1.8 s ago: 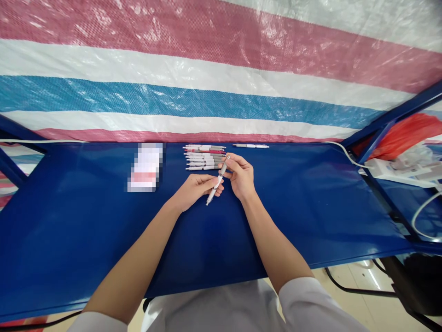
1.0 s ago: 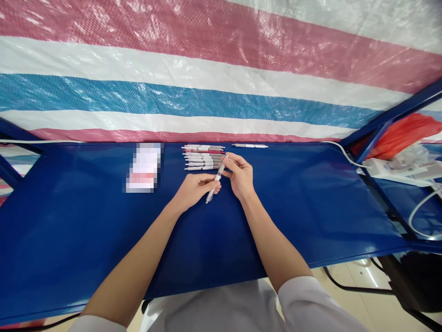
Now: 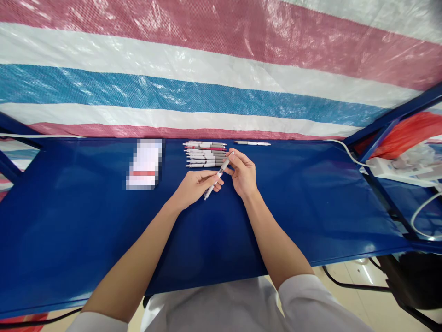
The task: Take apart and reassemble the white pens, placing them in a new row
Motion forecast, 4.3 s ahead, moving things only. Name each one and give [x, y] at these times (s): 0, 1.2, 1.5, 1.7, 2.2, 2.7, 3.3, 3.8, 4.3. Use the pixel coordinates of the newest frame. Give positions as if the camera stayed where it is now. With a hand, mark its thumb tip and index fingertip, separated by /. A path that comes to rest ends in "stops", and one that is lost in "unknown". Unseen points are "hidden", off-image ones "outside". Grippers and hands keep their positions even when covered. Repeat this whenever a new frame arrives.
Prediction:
white pen barrel: [211, 186] [206, 186] [206, 187] [207, 188] [207, 187] [206, 184] [211, 177] [212, 177] [213, 180]
black ink refill: hidden [213, 164] [210, 163] [210, 163] [210, 163] [210, 160] [220, 166] [220, 170] [226, 165]
left hand: [222, 177]/[223, 180] [211, 175]/[216, 170] [210, 177]/[214, 172] [210, 177]/[214, 173] [211, 177]/[214, 172] [210, 174]/[214, 168] [217, 174]/[219, 168] [218, 176]/[217, 173] [220, 181]/[221, 173]
right hand: [230, 155]/[230, 150] [226, 168]/[221, 166] [224, 172]/[219, 172] [226, 171]/[221, 171] [227, 166]/[220, 168] [224, 164]/[219, 159] [230, 158]/[227, 154] [223, 164]/[225, 161] [231, 158]/[231, 153]

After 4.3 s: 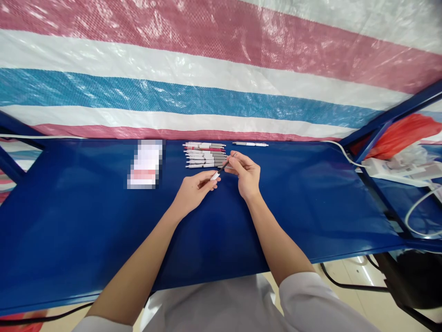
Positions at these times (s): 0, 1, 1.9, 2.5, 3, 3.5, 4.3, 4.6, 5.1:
white pen barrel: [212, 180] [201, 173] [202, 172] [210, 180] [203, 173] [200, 174] stops
black ink refill: [224, 165] [224, 174] stops
left hand: [218, 180]/[220, 173] [202, 168]/[198, 162] [207, 172]/[201, 164] [213, 180]/[213, 177] [208, 173]/[203, 165] [204, 169]/[199, 162] [204, 170]/[199, 162] [205, 170]/[200, 162] [200, 167]/[198, 159]
right hand: [229, 158]/[229, 153] [228, 160]/[227, 154] [229, 160]/[226, 154] [226, 161]/[225, 155] [226, 162]/[224, 156] [228, 162]/[224, 157] [224, 171]/[217, 168] [225, 168]/[220, 164] [230, 159]/[227, 155]

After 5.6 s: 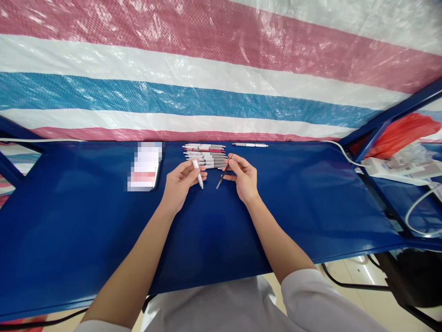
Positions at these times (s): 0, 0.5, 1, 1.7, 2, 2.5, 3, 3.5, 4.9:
white pen barrel: [199, 173] [199, 175] [205, 174] [205, 185] [205, 184] [205, 179] [200, 176] [202, 177] [197, 180]
black ink refill: [223, 174] [220, 174] [225, 158] [216, 166] [215, 168] [212, 170] [208, 164] [209, 165] [205, 160]
left hand: [202, 169]/[200, 161] [204, 172]/[201, 163] [210, 179]/[209, 170] [213, 182]/[214, 175] [212, 183]/[213, 177] [211, 181]/[211, 176] [206, 177]/[207, 172] [209, 178]/[207, 173] [205, 177]/[203, 172]
right hand: [230, 160]/[228, 155] [225, 164]/[223, 159] [237, 145]/[239, 141] [220, 158]/[220, 155] [217, 163]/[218, 161] [216, 165]/[220, 164] [230, 168]/[226, 161] [235, 171]/[226, 170] [223, 160]/[224, 153]

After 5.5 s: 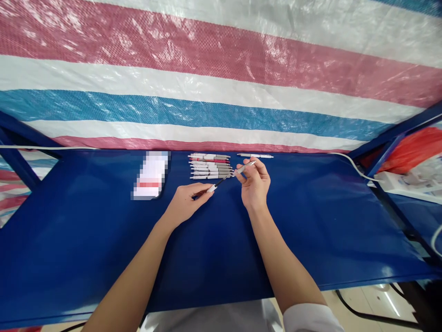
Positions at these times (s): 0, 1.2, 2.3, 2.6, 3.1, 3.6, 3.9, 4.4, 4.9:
white pen barrel: [209, 190] [217, 192] [216, 193] [215, 197] [221, 190] [216, 202] [223, 191] [217, 201] [219, 194]
grey pen grip section: [244, 167] [231, 180] [231, 177] [232, 181] [232, 180] [234, 183] [233, 182] [234, 183] [232, 180]
left hand: [214, 193]/[216, 190] [220, 197]/[222, 193] [224, 191]/[226, 188] [223, 193]/[227, 190] [224, 193]/[226, 187] [225, 197]/[228, 195] [226, 195]/[227, 189] [225, 196]/[229, 194] [224, 194]/[227, 189]
right hand: [247, 165]/[251, 160] [233, 174]/[242, 179] [234, 173]/[234, 168] [235, 175]/[237, 173] [235, 173]/[237, 172] [237, 175]/[243, 178] [236, 172]/[242, 175] [239, 175]/[242, 175] [236, 174]/[238, 170]

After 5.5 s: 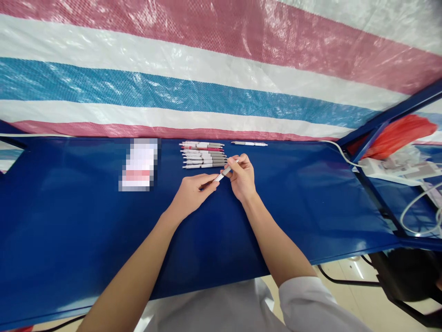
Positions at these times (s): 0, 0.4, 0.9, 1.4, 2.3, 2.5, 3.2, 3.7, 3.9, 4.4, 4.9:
white pen barrel: [218, 179] [212, 190] [216, 179] [212, 190] [211, 185] [211, 188] [211, 188] [214, 181] [216, 178] [211, 187] [213, 183]
left hand: [220, 182]/[222, 177] [221, 184]/[224, 184] [219, 182]/[221, 177] [221, 184]/[224, 186] [219, 182]/[222, 178] [220, 183]/[223, 183] [219, 182]/[222, 182] [219, 183]/[222, 183] [218, 181]/[221, 178] [218, 181]/[220, 189] [219, 179]/[219, 187]
right hand: [230, 158]/[238, 164] [234, 161]/[235, 160] [231, 158]/[236, 163] [233, 161]/[232, 159] [232, 160]/[229, 157] [232, 161]/[232, 158] [235, 159]/[232, 157] [232, 160]/[232, 160] [232, 158]/[232, 157] [228, 163]/[228, 160] [229, 160]/[228, 157]

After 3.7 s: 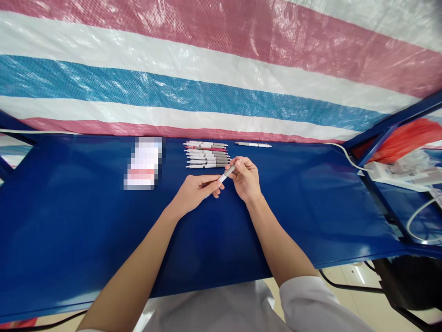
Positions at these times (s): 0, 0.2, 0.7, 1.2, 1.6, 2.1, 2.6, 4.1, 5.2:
white pen barrel: [218, 182] [220, 179] [214, 187] [217, 184] [214, 186] [220, 175] [208, 168] [257, 163] [255, 163]
grey pen grip section: [231, 170] [230, 169] [230, 169] [230, 169] [229, 171] [230, 168] [199, 142] [237, 173] [236, 163]
left hand: [223, 184]/[225, 184] [222, 182]/[225, 179] [222, 182]/[224, 190] [223, 180]/[223, 188] [222, 181]/[223, 188] [219, 179]/[223, 174] [209, 160]/[206, 157] [217, 196]/[222, 185] [221, 205]/[230, 187]
right hand: [237, 162]/[236, 161] [237, 159]/[236, 159] [233, 165]/[232, 161] [234, 161]/[233, 158] [232, 163]/[231, 159] [233, 160]/[234, 157] [237, 157]/[229, 157] [270, 155]/[266, 157] [272, 158]/[267, 166]

